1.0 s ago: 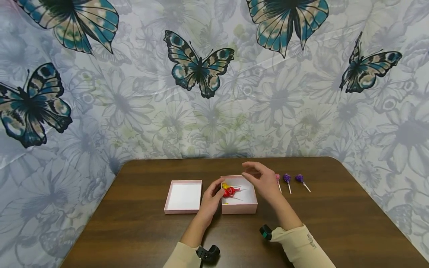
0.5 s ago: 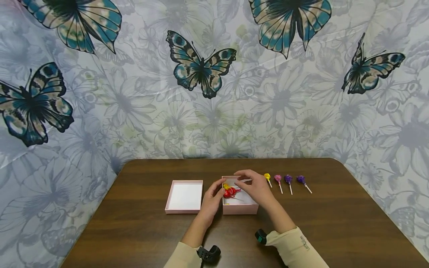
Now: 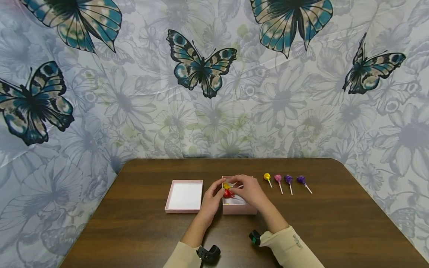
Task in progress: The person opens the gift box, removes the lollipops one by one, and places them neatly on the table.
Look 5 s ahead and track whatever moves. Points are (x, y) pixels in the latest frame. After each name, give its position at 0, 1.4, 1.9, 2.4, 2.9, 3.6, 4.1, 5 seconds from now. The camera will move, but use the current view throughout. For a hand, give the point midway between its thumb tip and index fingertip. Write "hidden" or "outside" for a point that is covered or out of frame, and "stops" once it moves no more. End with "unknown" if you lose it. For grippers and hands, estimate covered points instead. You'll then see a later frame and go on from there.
red lollipop: (227, 194) (228, 193) (228, 193) (228, 192) (228, 190) (233, 182) (239, 175) (270, 160)
right hand: (229, 187) (225, 197) (226, 197) (225, 197) (226, 194) (232, 184) (239, 177) (272, 162)

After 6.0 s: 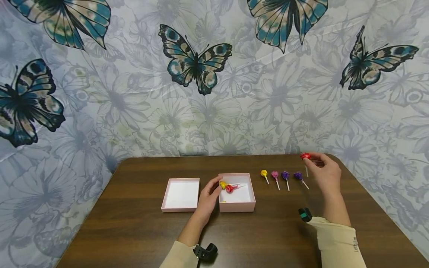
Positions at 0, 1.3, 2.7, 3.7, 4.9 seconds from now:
red lollipop: (305, 157) (313, 171) (313, 176) (311, 175) hidden
right hand: (309, 156) (317, 172) (316, 177) (319, 174) (305, 151)

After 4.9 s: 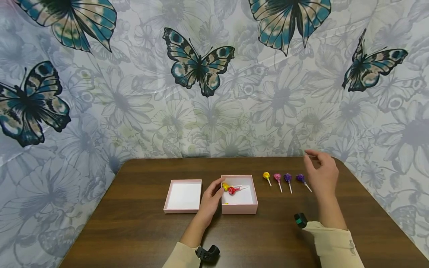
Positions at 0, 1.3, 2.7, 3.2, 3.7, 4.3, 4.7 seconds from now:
right hand: (308, 154) (244, 184) (228, 204) stops

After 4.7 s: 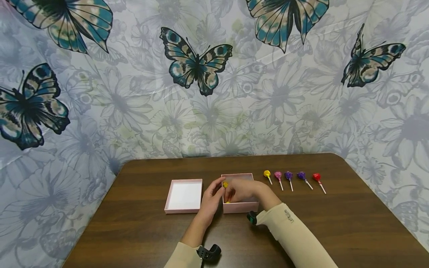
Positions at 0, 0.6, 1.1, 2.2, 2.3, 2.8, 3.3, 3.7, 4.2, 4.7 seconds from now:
yellow lollipop: (228, 201) (231, 192) (243, 179) (274, 180) (275, 182) (275, 189) (274, 194) stops
right hand: (228, 205) (231, 193) (243, 179) (276, 180) (277, 182) (276, 188) (276, 193) stops

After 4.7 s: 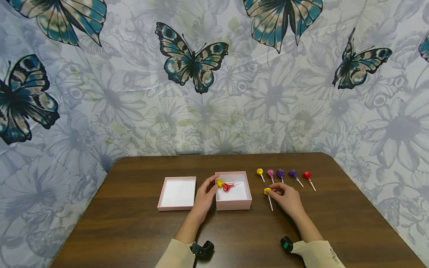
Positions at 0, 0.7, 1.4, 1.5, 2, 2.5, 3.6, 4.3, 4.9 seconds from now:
right hand: (269, 190) (274, 187) (263, 175) (259, 173) (244, 169) (232, 176) (226, 186) (225, 191) (225, 194)

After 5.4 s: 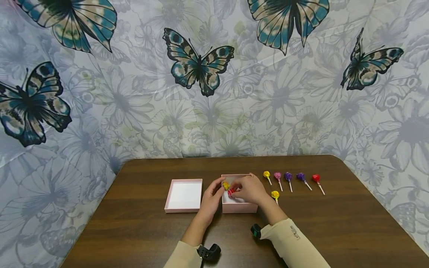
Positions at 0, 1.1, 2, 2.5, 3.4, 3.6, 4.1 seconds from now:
red lollipop: (232, 191) (234, 182) (250, 177) (261, 174) (286, 177) (289, 180) (293, 186)
right hand: (230, 194) (233, 183) (250, 179) (261, 175) (287, 178) (290, 180) (294, 186)

